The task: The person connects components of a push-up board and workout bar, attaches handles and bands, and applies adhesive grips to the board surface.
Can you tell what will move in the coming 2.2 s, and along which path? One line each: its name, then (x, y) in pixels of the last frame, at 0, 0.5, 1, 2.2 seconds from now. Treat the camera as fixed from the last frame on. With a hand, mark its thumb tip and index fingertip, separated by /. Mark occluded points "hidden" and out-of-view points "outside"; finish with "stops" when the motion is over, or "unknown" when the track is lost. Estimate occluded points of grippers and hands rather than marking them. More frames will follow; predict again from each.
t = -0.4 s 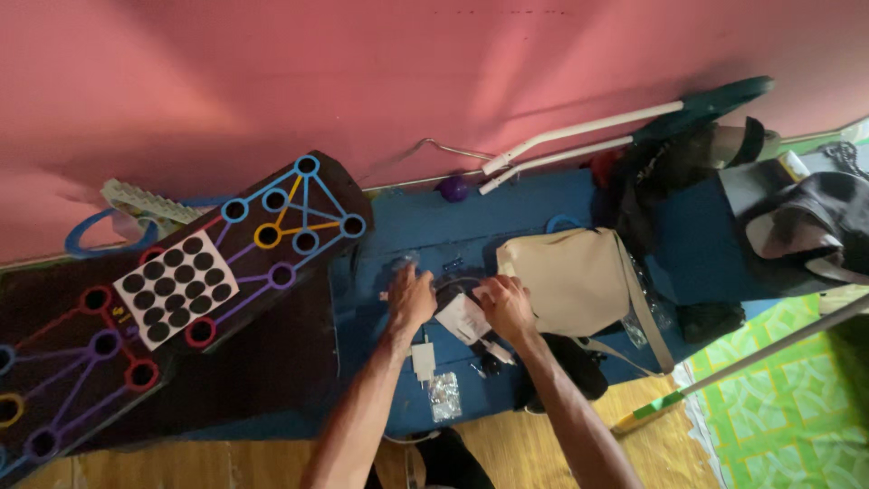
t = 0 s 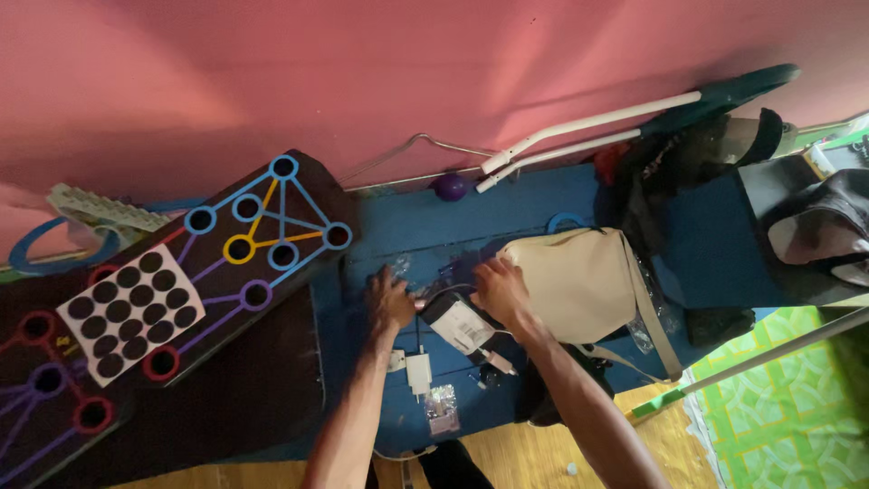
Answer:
small black clip piece: (447, 270) (452, 274) (461, 261) (469, 318)
small dark metal part: hidden (410, 278) (420, 293) (417, 320)
left hand: (417, 295)/(406, 282) (412, 300)/(408, 285) (422, 309)/(419, 296) (428, 329)/(421, 311)
right hand: (479, 289)/(478, 272) (459, 278)/(451, 268) (467, 277)/(466, 267) (468, 339)/(466, 317)

